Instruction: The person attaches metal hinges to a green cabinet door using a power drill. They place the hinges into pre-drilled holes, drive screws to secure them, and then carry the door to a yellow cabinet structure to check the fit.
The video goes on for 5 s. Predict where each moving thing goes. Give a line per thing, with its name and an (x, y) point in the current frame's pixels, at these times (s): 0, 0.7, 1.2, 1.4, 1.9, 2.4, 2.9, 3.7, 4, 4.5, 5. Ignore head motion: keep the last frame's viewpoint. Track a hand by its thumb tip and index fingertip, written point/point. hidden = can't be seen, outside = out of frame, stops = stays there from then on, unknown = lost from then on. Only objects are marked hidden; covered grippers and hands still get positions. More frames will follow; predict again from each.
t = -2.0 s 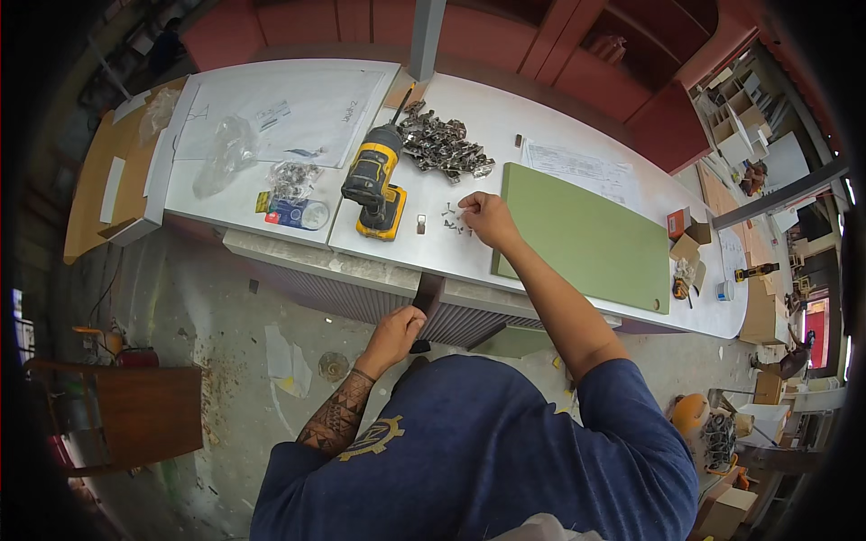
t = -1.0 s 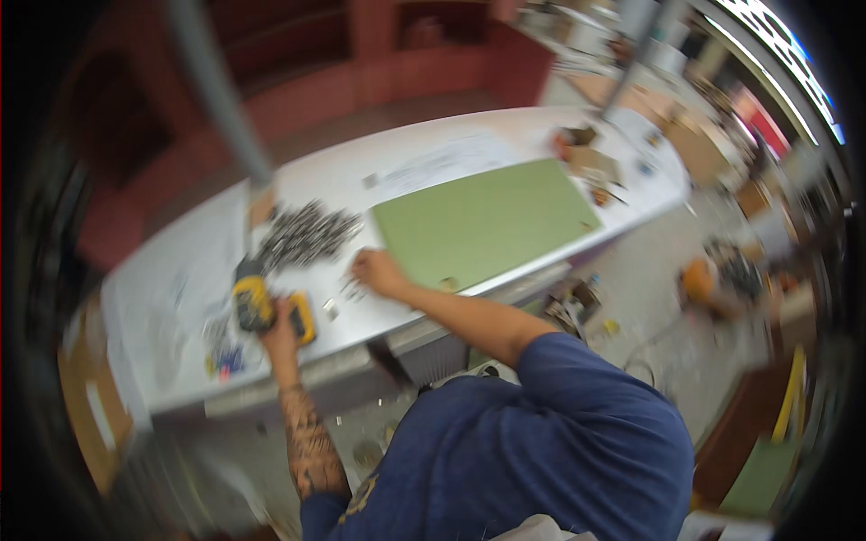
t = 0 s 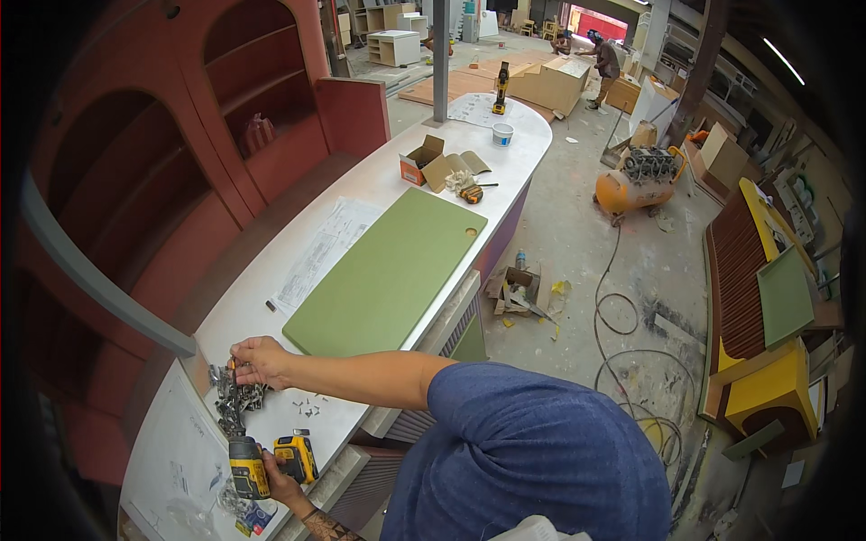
yellow and black cordless drill: (264, 465) (272, 469) (277, 457) (274, 456) (273, 454) (269, 461) (266, 469) (261, 471) (260, 474) (263, 484) (264, 484)
metal cabinet hinge: hidden hidden hidden (271, 374) (266, 366) (327, 306) (407, 368) (391, 369) (398, 372) stops
small screw: hidden hidden (249, 346) (247, 347) hidden hidden hidden hidden hidden (229, 375) (245, 366)
left hand: (264, 452)/(255, 442) (279, 461)/(275, 451) (288, 447)/(281, 445) (281, 445)/(279, 443) (280, 445)/(278, 444) (275, 448)/(276, 446) (269, 453)/(260, 444) (265, 456)/(258, 448) (265, 458)/(257, 449) (267, 469)/(255, 456) (271, 472)/(262, 458)
right hand: (231, 344)/(232, 349) (236, 358)/(235, 367) (254, 357)/(258, 361) (275, 377)/(260, 352) (254, 355)/(247, 354) (316, 272)/(312, 292) (403, 355)/(403, 359) (390, 367)/(405, 363) (399, 372)/(408, 373) (403, 377)/(406, 382) (402, 378)/(405, 385)

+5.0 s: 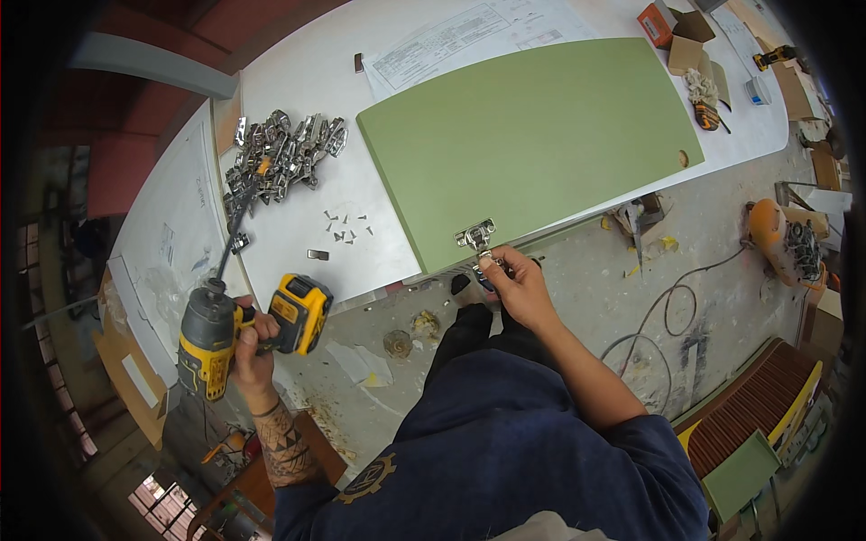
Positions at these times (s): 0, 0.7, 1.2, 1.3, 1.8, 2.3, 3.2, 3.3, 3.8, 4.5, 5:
yellow and black cordless drill: (237, 333) (312, 338) (329, 328) (328, 326) (335, 320) (340, 316) (356, 294) (360, 283) (387, 260) (370, 250) (349, 309)
metal cabinet hinge: (482, 249) (475, 250) (472, 250) (471, 250) (469, 250) (468, 250) (474, 247) (473, 246) (451, 242) (450, 242) (445, 251)
small screw: (269, 151) (452, 236) (459, 240) (460, 240) (464, 239) hidden hidden hidden hidden hidden hidden
left hand: (248, 330)/(246, 295) (341, 354)/(334, 336) (356, 347)/(350, 329) (354, 348)/(350, 329) (357, 345)/(352, 327) (361, 342)/(359, 326) (380, 332)/(372, 302) (383, 316)/(374, 279) (381, 321)/(386, 285) (374, 318)/(373, 282) (376, 343)/(369, 319)
right hand: (483, 256)/(481, 263) (478, 262)/(477, 265) (475, 262)/(475, 264) (474, 263)/(475, 264) (473, 264)/(474, 263) (471, 264)/(472, 262) (473, 263)/(475, 263) (478, 261)/(482, 257) (459, 258)/(460, 254) (456, 256)/(459, 254) (452, 265)/(458, 261)

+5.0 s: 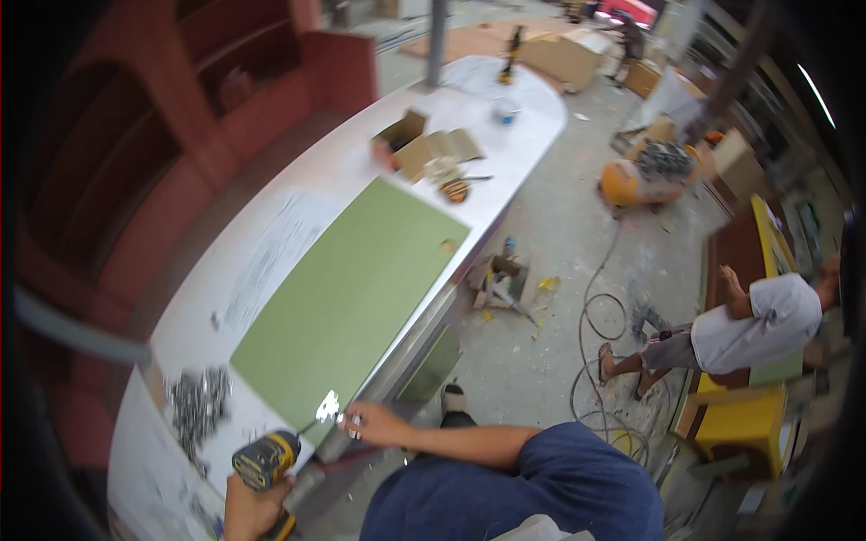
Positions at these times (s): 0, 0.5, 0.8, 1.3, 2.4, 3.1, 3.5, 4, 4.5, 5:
yellow and black cordless drill: (267, 464) outside outside outside (310, 501) (285, 445) (281, 427) (290, 396) (276, 426) outside
small screw: hidden hidden hidden (298, 436) (344, 393) (339, 387) (338, 386) hidden hidden hidden
left hand: (291, 480)/(283, 468) (302, 539)/(296, 531) (328, 540)/(318, 534) (333, 538)/(322, 527) (333, 499)/(325, 494) (311, 458)/(297, 442) (304, 443)/(293, 426) (304, 420)/(300, 404) (301, 448)/(289, 437) (294, 538)/(290, 532)
right hand: (341, 420)/(350, 416) (304, 418)/(295, 408) (275, 402)/(275, 398) (301, 434)/(295, 429) (348, 388)/(344, 391) (341, 389)/(335, 391) (343, 389)/(334, 392) (390, 381)/(379, 382) (383, 367)/(375, 368) (287, 405)/(286, 401)

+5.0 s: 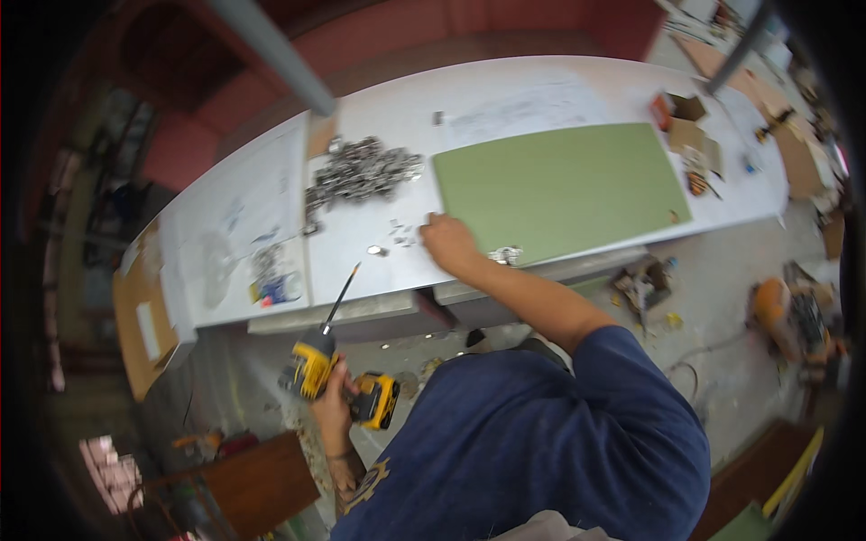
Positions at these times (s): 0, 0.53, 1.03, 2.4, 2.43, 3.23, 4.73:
yellow and black cordless drill: (329, 375) (349, 375) (367, 362) (332, 403) (333, 405) (377, 392) (624, 306)
metal cabinet hinge: (313, 220) (313, 220) (313, 220) (312, 228) (311, 229) (654, 197) (657, 252)
small screw: hidden hidden (412, 244) (294, 278) (295, 280) (372, 229) (649, 189)
left hand: (340, 362)/(339, 354) (365, 365)/(365, 355) (384, 359)/(384, 344) (337, 393)/(334, 375) (338, 394)/(335, 377) (389, 384)/(392, 356) (642, 306)/(617, 285)
right hand: (429, 239)/(429, 235) (420, 235)/(419, 227) (413, 232)/(406, 235) (313, 213)/(308, 211) (311, 213)/(306, 210) (673, 182)/(662, 181) (664, 253)/(655, 260)

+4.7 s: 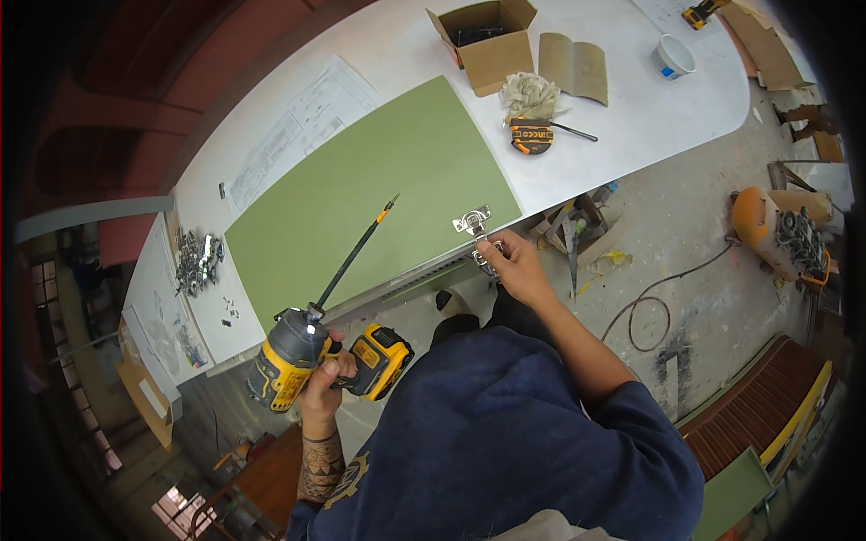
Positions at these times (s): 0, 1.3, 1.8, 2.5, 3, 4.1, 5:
yellow and black cordless drill: (314, 360) (350, 325) (353, 312) (359, 302) stops
small screw: (395, 197) (456, 220) (457, 217) (459, 218) (458, 219) hidden hidden
left hand: (330, 361)/(335, 329) (385, 340)/(373, 324) (385, 332)/(374, 311) (389, 321)/(380, 306) stops
right hand: (481, 242)/(485, 245) (473, 252)/(479, 251) (471, 254)/(477, 253) stops

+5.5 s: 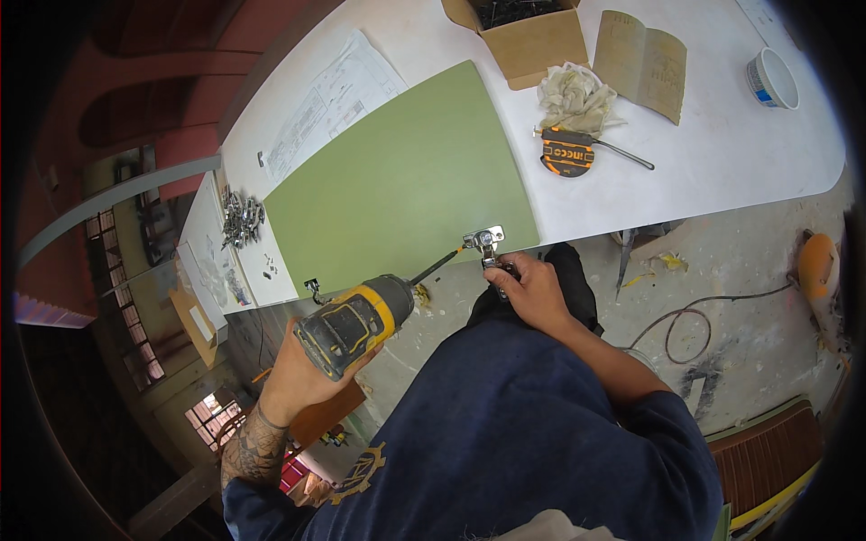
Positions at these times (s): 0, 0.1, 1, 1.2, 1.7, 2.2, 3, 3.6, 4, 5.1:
yellow and black cordless drill: (355, 325) (356, 325) (355, 326) (355, 327) (354, 326) (354, 326) (358, 327) (365, 315) (367, 313) (330, 335)
metal cabinet hinge: (489, 252) (488, 252) (488, 252) (488, 252) (488, 251) (490, 252) (488, 251) (487, 252) (488, 253) (507, 247)
left hand: (378, 347)/(374, 328) (376, 348)/(371, 328) (376, 347)/(373, 330) (376, 347)/(373, 330) (376, 345)/(373, 329) (375, 346)/(373, 331) (379, 349)/(373, 328) (378, 342)/(378, 321) (379, 337)/(380, 315) (358, 349)/(349, 328)
right hand: (489, 269)/(501, 262) (489, 269)/(501, 262) (489, 269)/(500, 262) (489, 269)/(500, 262) (489, 270)/(500, 264) (488, 270)/(500, 264) (487, 269)/(499, 263) (486, 270)/(498, 263) (487, 269)/(499, 263) (514, 285)/(534, 279)

